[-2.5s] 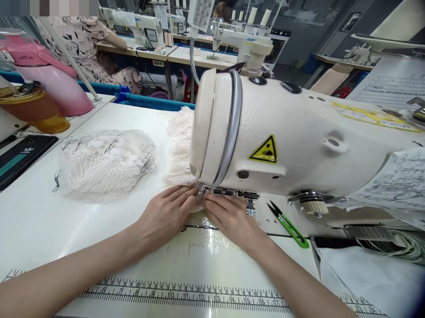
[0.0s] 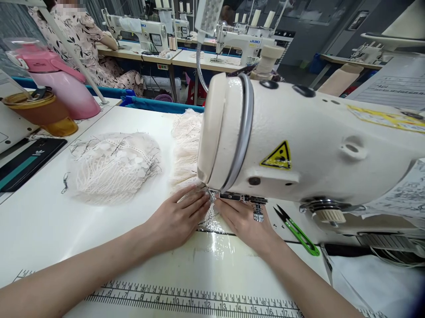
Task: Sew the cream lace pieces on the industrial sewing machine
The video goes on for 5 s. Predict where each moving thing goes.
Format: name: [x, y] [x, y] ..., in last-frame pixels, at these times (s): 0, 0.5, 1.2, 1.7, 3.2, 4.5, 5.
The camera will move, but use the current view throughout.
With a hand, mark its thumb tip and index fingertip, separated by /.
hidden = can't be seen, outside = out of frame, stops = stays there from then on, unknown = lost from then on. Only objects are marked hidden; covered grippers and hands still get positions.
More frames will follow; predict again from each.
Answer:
cream lace piece: [198, 189] [193, 184] [195, 185] [194, 183] [192, 183] stops
left hand: [202, 216]/[213, 205] [198, 208]/[208, 201] [202, 213]/[211, 201] [206, 215]/[212, 200] [208, 213]/[212, 200] [206, 210]/[207, 196] unknown
right hand: [225, 204]/[217, 201] [216, 212]/[207, 213] [218, 212]/[208, 213] [220, 209]/[210, 208] [215, 213]/[212, 202] [222, 203]/[217, 197] [229, 202]/[221, 204]

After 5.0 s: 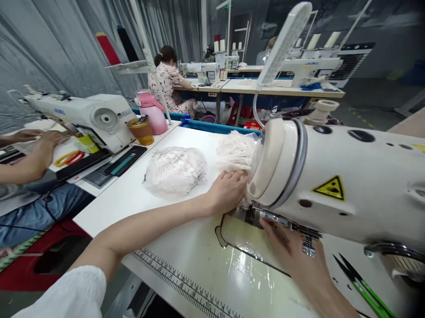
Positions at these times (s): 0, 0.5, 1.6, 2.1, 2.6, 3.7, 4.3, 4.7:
cream lace piece: [237, 186] [235, 176] stops
cream lace piece: [176, 170] [179, 171] [224, 252] [229, 244] [228, 245] [235, 225] stops
right hand: [272, 227]/[263, 228] [268, 226]/[262, 223] [266, 237]/[251, 225] unknown

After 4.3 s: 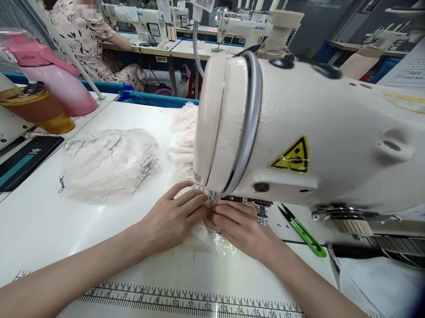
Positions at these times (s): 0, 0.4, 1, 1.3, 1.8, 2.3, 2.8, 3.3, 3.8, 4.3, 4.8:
cream lace piece: [199, 205] [200, 206] [201, 203] [201, 202] [200, 199] [200, 198] [200, 197] [200, 196] [200, 193] [199, 190] [198, 189]
left hand: [196, 211]/[207, 210] [194, 220]/[213, 201] [200, 221]/[213, 200] [204, 222]/[215, 201] [203, 216]/[215, 200] [196, 215]/[209, 203] [194, 214]/[208, 201] [200, 217]/[206, 198] [203, 217]/[207, 198] [202, 214]/[210, 197] [203, 210]/[211, 203]
right hand: [219, 218]/[211, 220] [219, 216]/[211, 220] [221, 215]/[212, 216] [225, 214]/[216, 209] [224, 211]/[216, 208] [218, 213]/[207, 211] [214, 215]/[205, 215] [220, 213]/[209, 211] [219, 213]/[211, 208] [222, 206]/[216, 201] [221, 208]/[211, 200]

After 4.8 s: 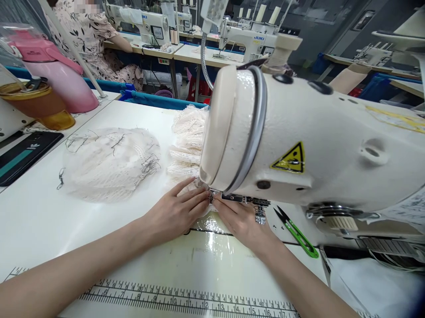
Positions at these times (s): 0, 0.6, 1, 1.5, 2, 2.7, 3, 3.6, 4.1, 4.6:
left hand: [203, 210]/[210, 203] [192, 208]/[203, 205] [190, 212]/[196, 218] [198, 222]/[213, 203] [195, 222]/[212, 205] [197, 219]/[211, 201] [202, 219]/[212, 201] [205, 223]/[214, 208] [200, 210]/[204, 206] [197, 208]/[204, 203]
right hand: [220, 208]/[210, 201] [216, 212]/[207, 211] [204, 224]/[203, 225] [208, 224]/[201, 228] [209, 224]/[202, 229] [217, 218]/[208, 226] [221, 215]/[214, 220] [220, 211]/[218, 209] [216, 215]/[208, 216] [212, 219]/[207, 209]

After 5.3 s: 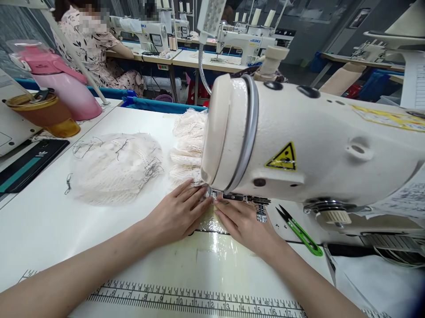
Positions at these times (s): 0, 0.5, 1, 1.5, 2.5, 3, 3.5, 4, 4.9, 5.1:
cream lace piece: [195, 182] [193, 180] [193, 178] [191, 177] [189, 177] stops
cream lace piece: [116, 168] [116, 168] [116, 168] [116, 168] [116, 168] [117, 162] outside [191, 243] [195, 235] [194, 234]
left hand: [204, 216]/[212, 199] [204, 212]/[213, 197] [204, 211]/[211, 197] [203, 211]/[209, 198] [180, 186]/[181, 183] [132, 167]/[135, 176] outside [207, 203]/[207, 199] [215, 216]/[218, 200] [215, 215]/[217, 199]
right hand: [221, 211]/[217, 201] [222, 208]/[219, 199] [218, 211]/[212, 198] [217, 211]/[212, 198] [231, 210]/[220, 202] [229, 206]/[220, 202] [228, 202]/[220, 198] [232, 198]/[226, 193] [230, 207]/[218, 197] [230, 207]/[218, 196]

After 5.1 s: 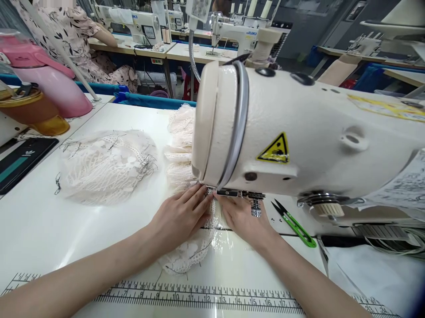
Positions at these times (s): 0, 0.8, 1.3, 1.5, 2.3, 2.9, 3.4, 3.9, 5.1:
cream lace piece: [191, 231] [191, 216] [194, 209] [195, 208] [195, 207] [196, 210] [197, 209] [196, 208] [197, 198]
left hand: [211, 211]/[213, 195] [195, 273]/[198, 263] [187, 230]/[191, 220] [191, 224]/[191, 225] [199, 218]/[197, 227] [196, 224]/[209, 217] [199, 223]/[211, 215] [194, 221]/[207, 215] [190, 216]/[206, 196]
right hand: [226, 202]/[214, 192] [232, 214]/[221, 221] [217, 219]/[212, 220] [216, 221]/[212, 220] unknown

